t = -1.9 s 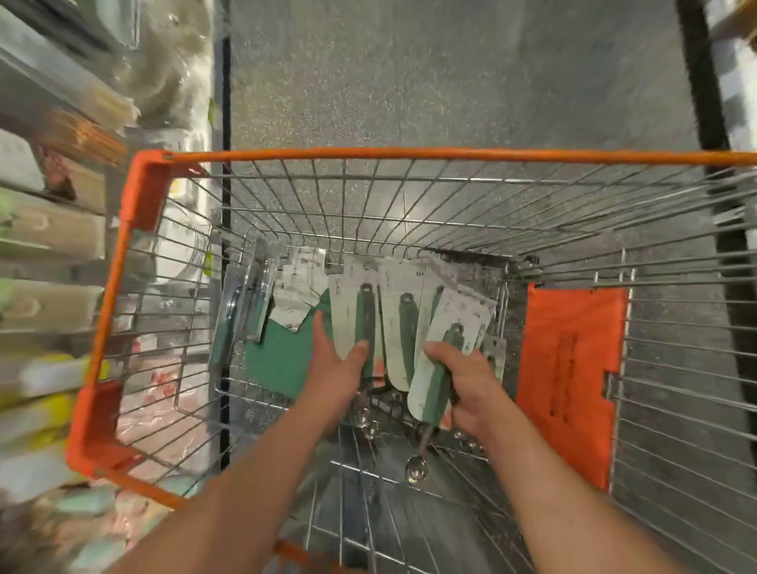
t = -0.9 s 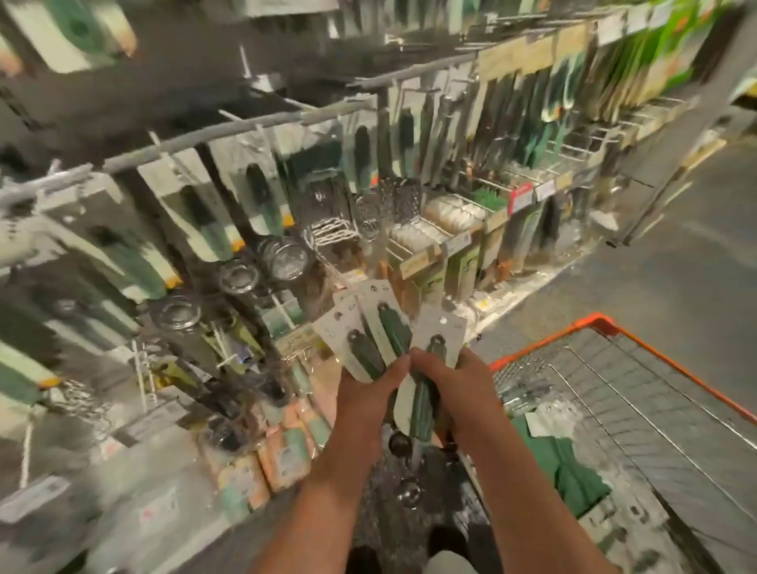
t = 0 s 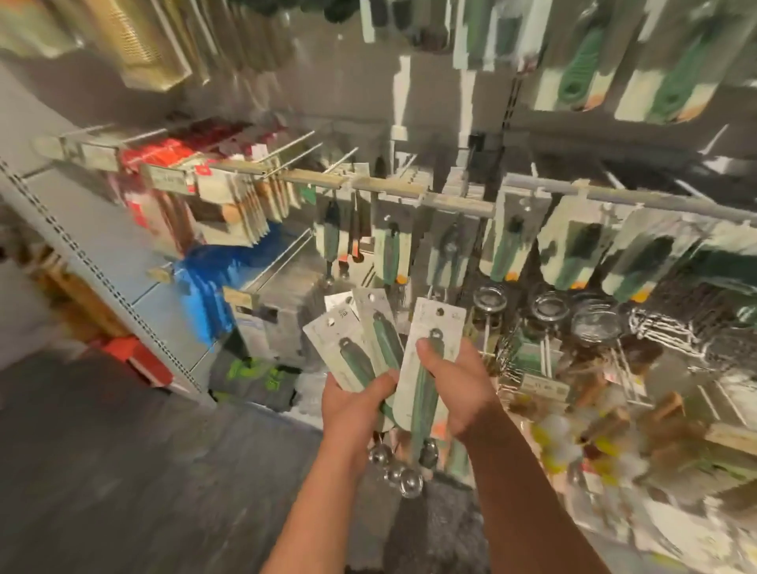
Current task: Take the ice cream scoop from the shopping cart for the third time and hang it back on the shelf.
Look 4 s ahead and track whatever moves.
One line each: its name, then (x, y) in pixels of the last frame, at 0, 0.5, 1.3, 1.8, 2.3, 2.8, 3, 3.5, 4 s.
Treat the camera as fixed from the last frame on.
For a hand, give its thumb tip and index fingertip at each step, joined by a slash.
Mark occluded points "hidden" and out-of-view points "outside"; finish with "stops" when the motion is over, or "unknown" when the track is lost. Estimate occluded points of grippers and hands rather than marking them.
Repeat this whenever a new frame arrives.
green-handled carded ice cream scoop: (426, 385) (274, 297) (276, 232) (293, 232) (297, 205) (297, 205) (297, 205) hidden hidden
green-handled carded ice cream scoop: (386, 346) (248, 291) (263, 245) (271, 241) (282, 247) (290, 245) (286, 247) (302, 244) (318, 251)
green-handled carded ice cream scoop: (356, 366) (214, 299) (231, 248) (240, 246) (251, 250) (255, 253) (246, 253) (257, 255) (257, 254)
left hand: (398, 378)/(377, 359) (254, 307)/(243, 293) (267, 262)/(265, 251) (273, 260)/(266, 242) (281, 261)/(277, 247) (280, 258)/(281, 249) (272, 256)/(273, 247) (283, 257)/(279, 249) (283, 259)/(278, 250)
right hand: (417, 343)/(423, 334) (298, 309)/(311, 293) (313, 244)/(315, 231) (321, 241)/(325, 234) (318, 254)/(322, 261) (274, 249)/(288, 265) (271, 252)/(292, 263) (302, 246)/(302, 252) (315, 241)/(326, 249)

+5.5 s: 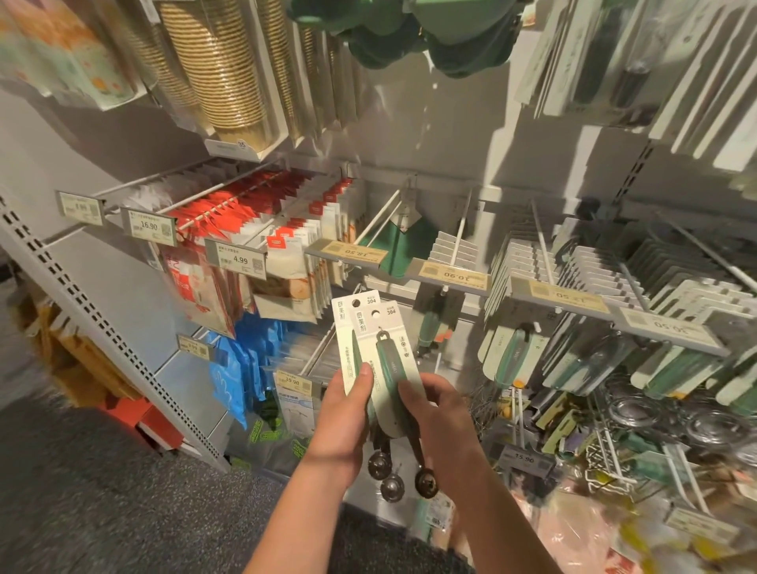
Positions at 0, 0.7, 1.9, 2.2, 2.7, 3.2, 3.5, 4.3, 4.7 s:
green-handled carded ice cream scoop: (393, 372) (438, 371) (441, 328) (441, 328) (441, 328) hidden hidden hidden hidden
green-handled carded ice cream scoop: (354, 343) (378, 363) (381, 379) (396, 379) (417, 388) (441, 377) (445, 363) (447, 327) (447, 327)
green-handled carded ice cream scoop: hidden hidden hidden (368, 356) (376, 381) (381, 383) (380, 380) (387, 373) (420, 366)
left hand: (370, 365)/(380, 355) (384, 371)/(382, 353) (363, 364)/(369, 365) (376, 376)/(387, 370) (386, 379)/(384, 367) (383, 383)/(382, 365) (384, 386)/(380, 361) (379, 373)/(385, 358) (394, 363)/(416, 348)
right hand: (400, 379)/(397, 380) (436, 379)/(440, 377) (416, 377)/(405, 397) (407, 387)/(402, 406) (417, 380)/(414, 382) (433, 372)/(431, 372) (444, 343)/(444, 345) (399, 373)/(396, 391) (420, 375)/(430, 363)

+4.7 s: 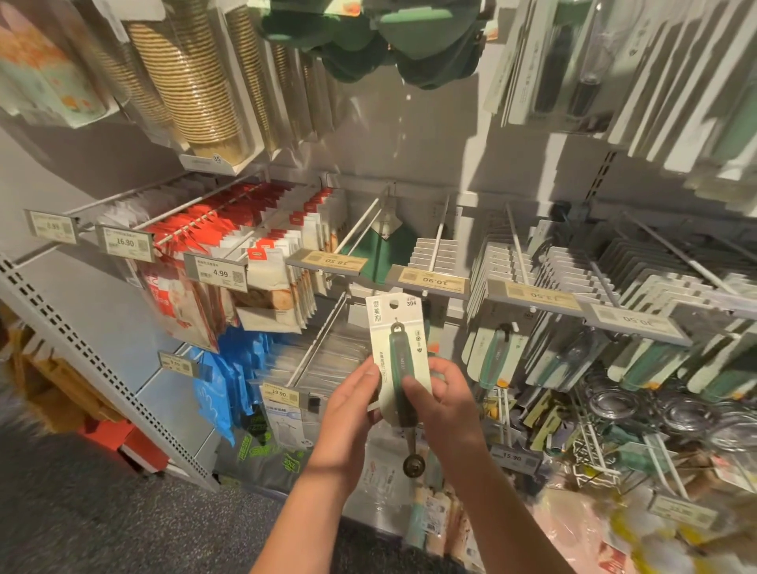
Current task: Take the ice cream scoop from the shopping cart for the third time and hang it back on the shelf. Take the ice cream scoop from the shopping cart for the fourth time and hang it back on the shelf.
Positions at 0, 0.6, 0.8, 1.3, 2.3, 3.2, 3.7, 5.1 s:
green-handled carded ice cream scoop: (402, 370) (423, 357) (420, 344) (413, 339) hidden hidden hidden hidden
left hand: (378, 369)/(398, 353) (392, 371)/(393, 355) (381, 371)/(387, 356) (412, 409)/(418, 419) outside outside outside outside
right hand: (404, 380)/(414, 367) (427, 348)/(438, 345) (426, 341)/(429, 353) (464, 438)/(456, 456) outside outside outside outside

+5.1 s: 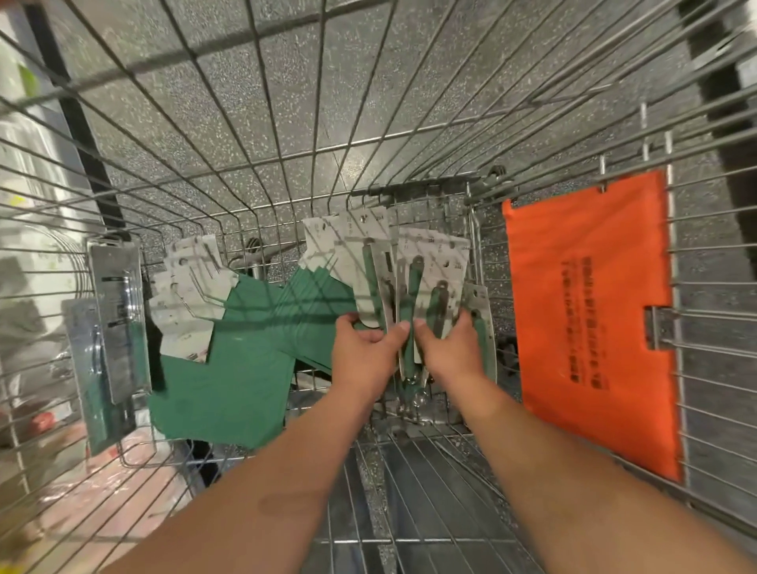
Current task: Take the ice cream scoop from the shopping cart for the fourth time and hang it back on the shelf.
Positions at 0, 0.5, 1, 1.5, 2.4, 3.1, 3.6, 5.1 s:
green-handled carded ice cream scoop: (438, 308) (429, 322) (420, 347) (439, 358) (351, 457) hidden hidden hidden
green-handled carded ice cream scoop: hidden hidden (399, 310) (416, 299) (259, 388) hidden hidden hidden
green-handled carded ice cream scoop: hidden (380, 289) (370, 313) (388, 364) (183, 516) hidden hidden hidden
green-handled carded ice cream scoop: hidden hidden hidden (358, 277) outside hidden hidden hidden
green-handled carded ice cream scoop: hidden (364, 295) (344, 294) (345, 322) (12, 466) hidden hidden hidden
left hand: (400, 318)/(357, 311) (367, 307)/(363, 309) (361, 305)/(359, 336) (375, 351)/(377, 349) (137, 516)/(167, 466) unknown
right hand: (412, 316)/(453, 307) (410, 313)/(431, 320) (399, 341)/(401, 336) (400, 361)/(401, 354) (300, 468)/(304, 411) unknown

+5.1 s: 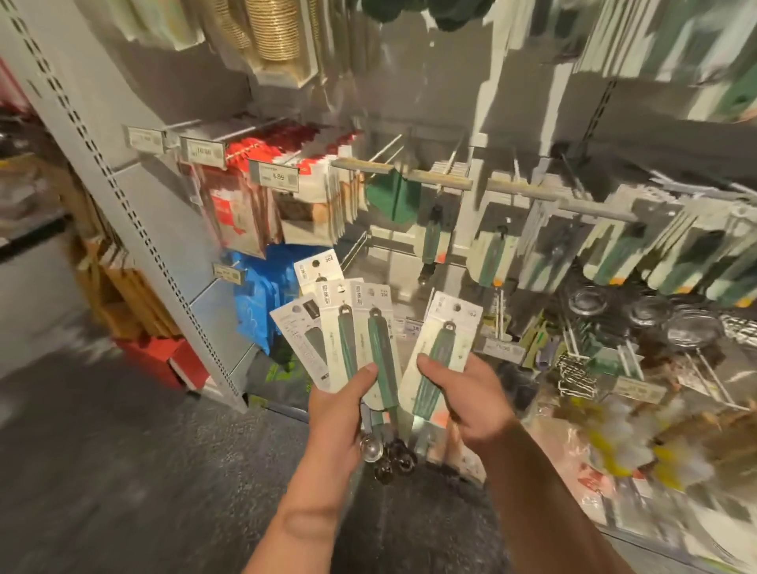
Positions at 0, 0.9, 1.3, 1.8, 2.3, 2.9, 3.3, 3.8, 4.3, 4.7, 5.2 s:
green-handled carded ice cream scoop: (436, 367) (439, 251) (434, 241) (426, 234) (426, 234) hidden hidden hidden hidden hidden hidden
green-handled carded ice cream scoop: (380, 353) (393, 269) (387, 259) (373, 253) (382, 247) (427, 240) (433, 239) (430, 228) stops
green-handled carded ice cream scoop: (345, 346) (362, 265) (356, 255) (345, 251) (341, 242) (363, 250) (358, 240) (369, 241) (371, 243) (375, 245) (399, 252)
green-handled carded ice cream scoop: (319, 278) (332, 220) (331, 209) (327, 204) (322, 194) (346, 201) (334, 190) (348, 189) (350, 193) (358, 193) (359, 210)
green-handled carded ice cream scoop: (311, 341) (331, 274) (327, 262) (319, 257) (311, 249) (332, 254) (325, 243) (335, 243) (339, 244) (341, 246) (340, 251)
left hand: (375, 370)/(359, 349) (389, 286)/(367, 276) (380, 280)/(368, 265) (367, 272)/(363, 260) (359, 261)/(353, 254) (380, 269)/(372, 263) (374, 267)/(368, 247) (383, 265)/(377, 250) (384, 262)/(377, 253) (379, 253)/(379, 253) (381, 268)/(376, 261)
right hand: (417, 362)/(420, 350) (440, 234)/(441, 228) (435, 234)/(450, 238) (366, 258)/(369, 275) (386, 255)/(382, 263) (431, 249)/(424, 264) (442, 235)/(443, 245) (435, 261)/(449, 266) (398, 264)/(391, 264) (387, 267)/(383, 271) (375, 287)/(389, 278)

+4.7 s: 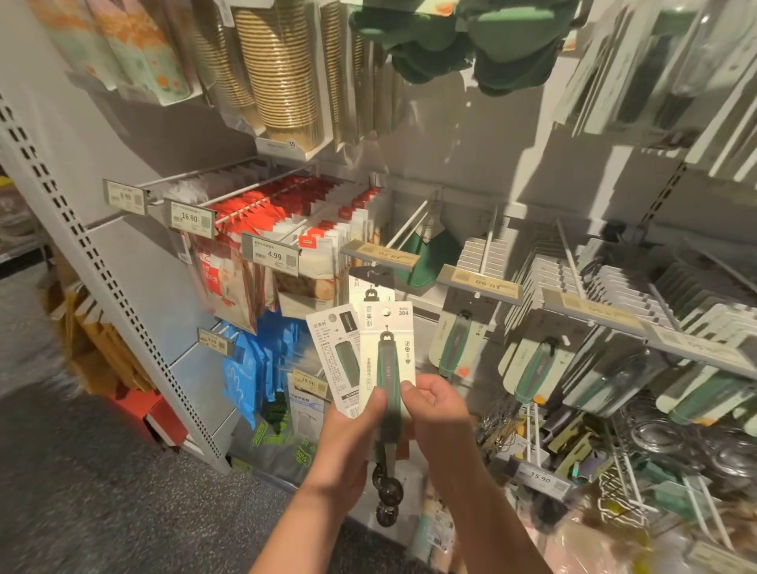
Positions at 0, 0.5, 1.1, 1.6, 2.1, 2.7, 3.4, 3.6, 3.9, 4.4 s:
green-handled carded ice cream scoop: (388, 372) (420, 371) (455, 364) (458, 342) (455, 339) (455, 339) hidden hidden hidden hidden
green-handled carded ice cream scoop: hidden (381, 384) (380, 399) (373, 397) (375, 401) (383, 404) (451, 373) (459, 367) (461, 345) (457, 336)
green-handled carded ice cream scoop: (371, 292) (371, 308) (369, 313) (359, 310) (361, 313) (371, 315) (372, 331) (373, 331) (373, 331) (378, 339)
left hand: (394, 385)/(393, 367) (394, 395)/(388, 371) (386, 391)/(383, 378) (377, 388)/(373, 366) (378, 394)/(374, 372) (382, 387)/(380, 377) (376, 394)/(378, 380) (376, 394)/(377, 378) (374, 395)/(376, 379) (384, 399)/(378, 386)
right hand: (401, 386)/(396, 390) (384, 410)/(403, 392) (453, 354)/(460, 359) (459, 312)/(481, 323) (441, 374)/(437, 390) (373, 401)/(394, 424) (447, 354)/(462, 358) (464, 352)/(472, 352) (468, 323)/(473, 332) (450, 362)/(456, 365)

